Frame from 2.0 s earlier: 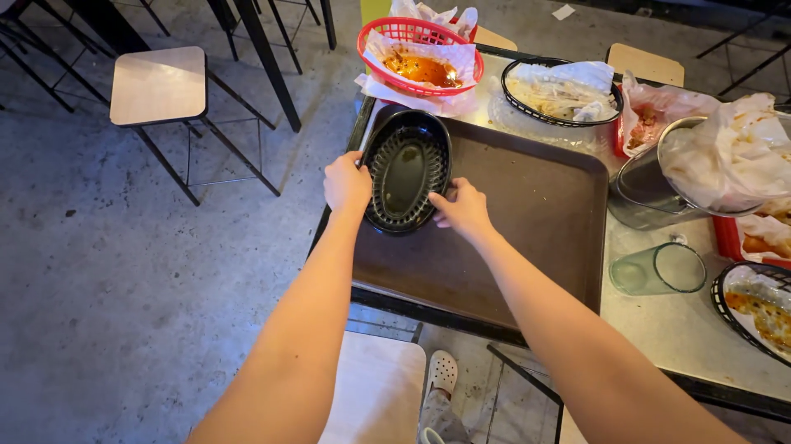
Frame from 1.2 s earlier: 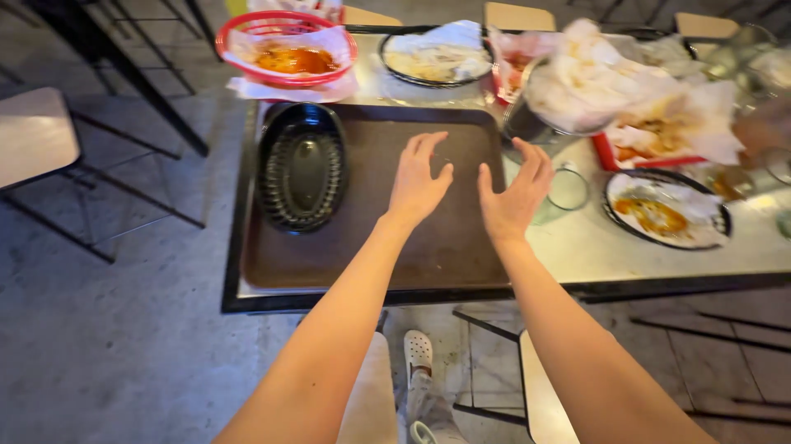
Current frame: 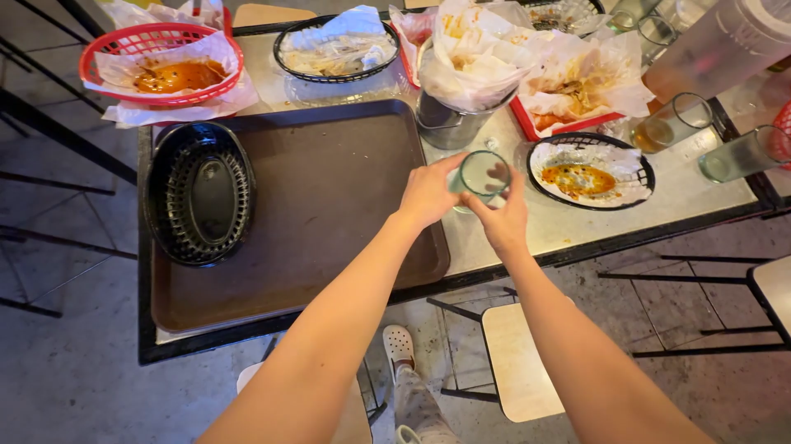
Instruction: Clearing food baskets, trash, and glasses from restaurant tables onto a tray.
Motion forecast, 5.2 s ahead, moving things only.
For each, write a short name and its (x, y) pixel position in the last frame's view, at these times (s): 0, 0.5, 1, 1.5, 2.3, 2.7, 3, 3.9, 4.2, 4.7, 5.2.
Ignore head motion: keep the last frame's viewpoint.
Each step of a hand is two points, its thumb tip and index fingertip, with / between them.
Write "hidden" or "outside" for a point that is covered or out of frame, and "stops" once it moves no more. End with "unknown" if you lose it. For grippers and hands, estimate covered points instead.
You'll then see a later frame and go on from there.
green-tinted drinking glass: (480, 180) (368, 152) (282, 149) (274, 141) (267, 161) stops
black oval plastic basket: (591, 171) (591, 171) (591, 171) (591, 171) (591, 171) (591, 171) (591, 171) (591, 171) (591, 171) (585, 194) (551, 202)
sauce-stained paper liner: (588, 173) (588, 173) (588, 173) (588, 173) (588, 173) (588, 173) (588, 173) (588, 173) (588, 173) (586, 197) (550, 205)
left hand: (467, 197)/(465, 150) (365, 174)/(357, 124) (285, 173)/(267, 129) (277, 165)/(252, 124) (325, 180)/(301, 146) (347, 200)/(329, 168) (386, 206)/(371, 173) (569, 222)/(568, 182) (590, 223)/(585, 179) (547, 226)/(546, 208) (514, 240)/(509, 228)
right hand: (462, 198)/(495, 164) (360, 168)/(392, 127) (279, 172)/(300, 123) (279, 164)/(302, 113) (354, 195)/(376, 142) (372, 210)/(395, 158) (397, 214)/(423, 163) (572, 215)/(624, 180) (607, 221)/(669, 186) (618, 222)/(652, 202) (593, 226)/(626, 203)

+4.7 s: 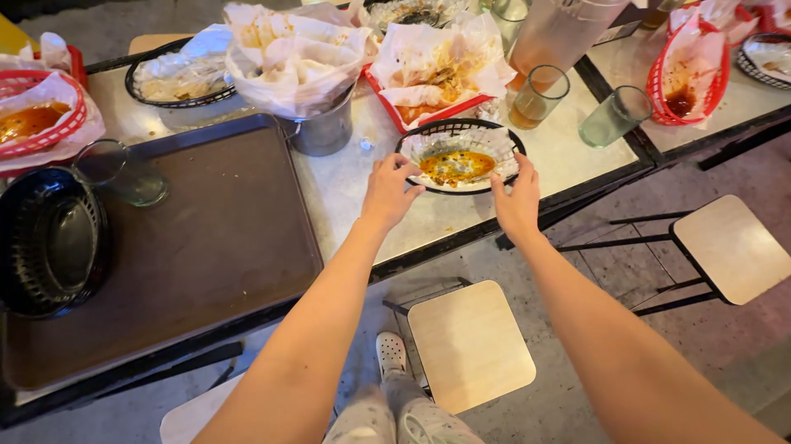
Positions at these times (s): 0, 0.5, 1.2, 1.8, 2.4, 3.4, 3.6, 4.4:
black oval plastic basket: (460, 157) (428, 169) (395, 176) (391, 183) stops
sauce-stained paper liner: (459, 159) (427, 171) (394, 173) (392, 171) (386, 169) (395, 145) (385, 112) (296, 23)
left hand: (422, 191)/(418, 175) (391, 209)/(385, 199) (351, 187)/(346, 185) (347, 172)/(345, 169) (336, 167)/(344, 156) (368, 100)/(370, 83) (339, 60)/(336, 28) (259, 54)/(240, 23)
right hand: (492, 178)/(518, 153) (473, 185)/(496, 159) (437, 166)/(447, 138) (433, 147)/(438, 138) (420, 164)/(424, 151) (400, 144)/(404, 138) (396, 109)/(398, 100) (296, 32)/(296, 21)

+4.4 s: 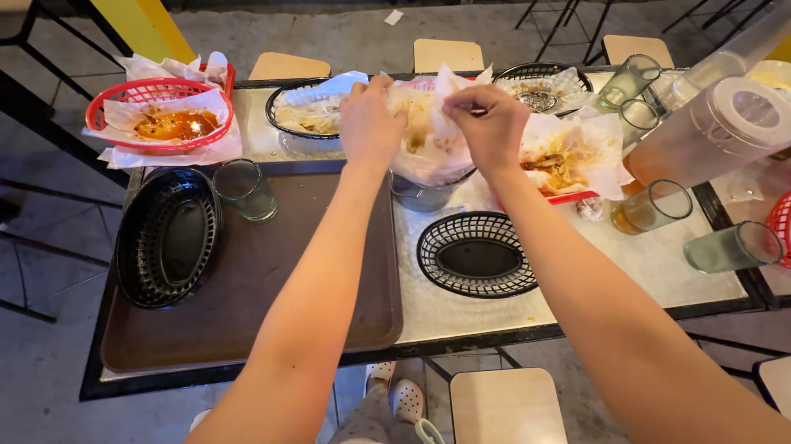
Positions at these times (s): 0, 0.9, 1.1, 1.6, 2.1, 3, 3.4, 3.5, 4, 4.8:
black oval plastic basket: (478, 254) (478, 254) (478, 254) (478, 254) (478, 254) (478, 254) (478, 254) (478, 254) (482, 250) (445, 232)
sauce-stained paper liner: (455, 101) (424, 140) (424, 140) (439, 134) (439, 134) (439, 134) (439, 134) (439, 134) (439, 134) hidden
left hand: (401, 113)/(393, 84) (399, 103)/(396, 92) (412, 98)/(410, 91) (425, 113)/(400, 75) (394, 110)/(396, 89) (399, 95)/(399, 90) (423, 68)/(418, 51) (457, 88)/(457, 62) (444, 238)/(455, 220) (400, 222)/(400, 198)
right hand: (448, 106)/(452, 98) (429, 142)/(424, 133) (432, 138)/(426, 130) (524, 97)/(543, 88) (484, 126)/(503, 115) (482, 136)/(495, 128) (523, 97)/(531, 93) (534, 117)/(542, 107) (518, 251)/(538, 223) (510, 194)/(517, 182)

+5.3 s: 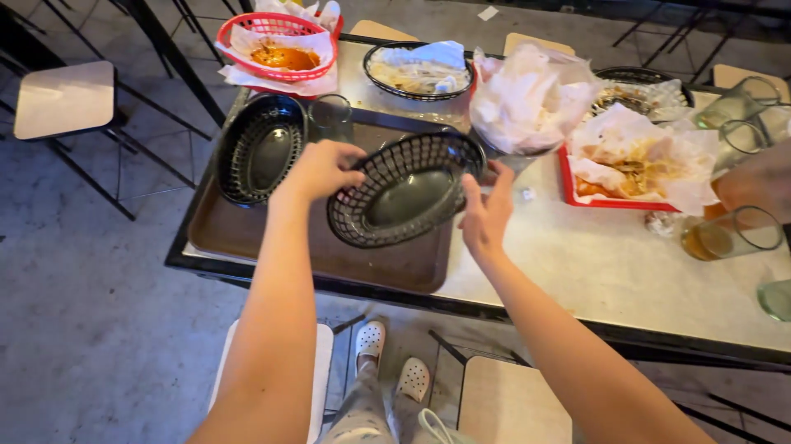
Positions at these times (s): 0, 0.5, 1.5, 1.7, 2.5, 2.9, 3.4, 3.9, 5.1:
black oval plastic basket: (407, 189) (290, 120) (286, 149) (280, 146) stops
black oval plastic basket: (419, 72) (419, 72) (419, 72) (419, 72) (419, 72) (419, 72) (442, 75) (443, 83) (413, 87)
greasy white paper liner: (419, 69) (419, 69) (419, 69) (419, 69) (419, 69) (419, 69) (444, 74) (444, 83) (411, 89)
left hand: (361, 181)/(363, 155) (239, 132)/(230, 110) (239, 154)/(232, 144) (247, 150)/(231, 136) (391, 83)/(385, 56) (420, 52)/(416, 21) (417, 36)/(419, 14) (408, 69)/(406, 48) (372, 67)/(372, 57)
right hand: (467, 177)/(487, 163) (323, 131)/(354, 96) (317, 164)/(322, 135) (319, 153)/(321, 130) (428, 120)/(448, 83) (434, 97)/(457, 63) (455, 97)/(483, 100) (451, 103)/(470, 105) (456, 102)/(462, 89)

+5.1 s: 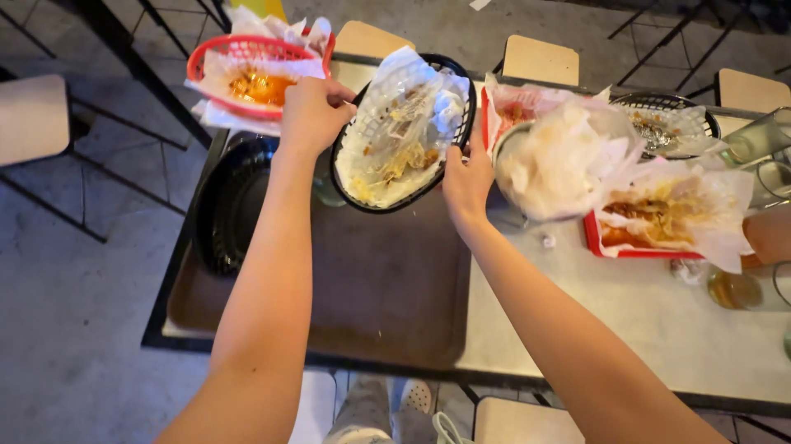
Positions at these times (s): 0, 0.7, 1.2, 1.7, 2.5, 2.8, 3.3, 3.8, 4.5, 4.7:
black oval plastic basket: (403, 133) (238, 202) (231, 204) (236, 197) (236, 208) stops
greasy white paper liner: (400, 131) (245, 190) (242, 198) (248, 194) (263, 202) (266, 204) (257, 219) (245, 224) stops
left hand: (352, 109)/(352, 97) (183, 181)/(174, 166) (187, 194)/(181, 184) (197, 193)/(191, 183) (238, 154)/(226, 127) (238, 155)/(243, 142) (236, 180)/(239, 173) (228, 250)/(221, 208) (213, 267)/(227, 250) (217, 259)/(224, 248)
right hand: (454, 148)/(460, 130) (300, 200)/(301, 182) (286, 206)/(291, 186) (284, 203)/(298, 182) (287, 160)/(277, 140) (290, 164)/(280, 135) (284, 171)/(279, 165) (259, 192)/(256, 187) stops

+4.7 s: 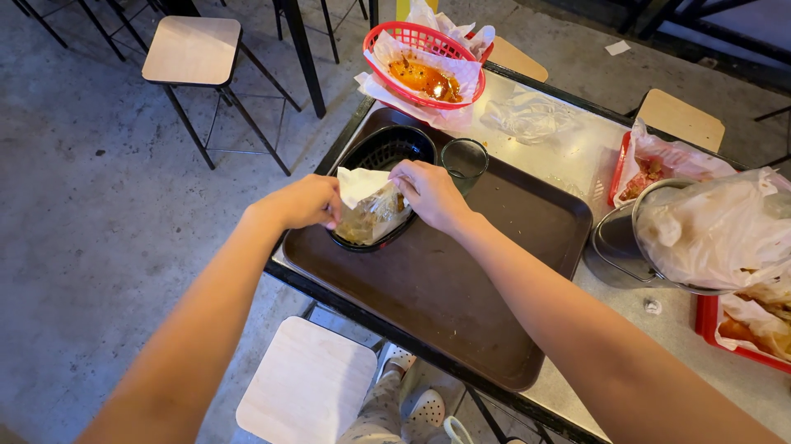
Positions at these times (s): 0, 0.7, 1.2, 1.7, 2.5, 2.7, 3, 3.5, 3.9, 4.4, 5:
greasy white paper liner: (370, 205) (377, 201) (376, 201) (385, 193) (442, 149) (487, 157) (536, 189) (679, 175) (740, 210) (717, 202) (695, 194)
left hand: (331, 227)/(340, 219) (370, 176)/(365, 170) (373, 177)/(367, 171) (384, 176)/(378, 160) (464, 133)/(455, 98) (508, 140)/(507, 114) (568, 173)/(566, 152) (731, 107)/(711, 110) (690, 187)/(701, 178) (655, 203)/(680, 181) (643, 188)/(648, 186)
right hand: (396, 182)/(395, 176) (378, 211)/(388, 178) (379, 238)/(380, 181) (399, 195)/(395, 162) (467, 141)/(463, 128) (520, 152)/(508, 136) (570, 191)/(562, 172) (710, 192)/(727, 167) outside (748, 234)/(756, 218) (718, 221)/(729, 207)

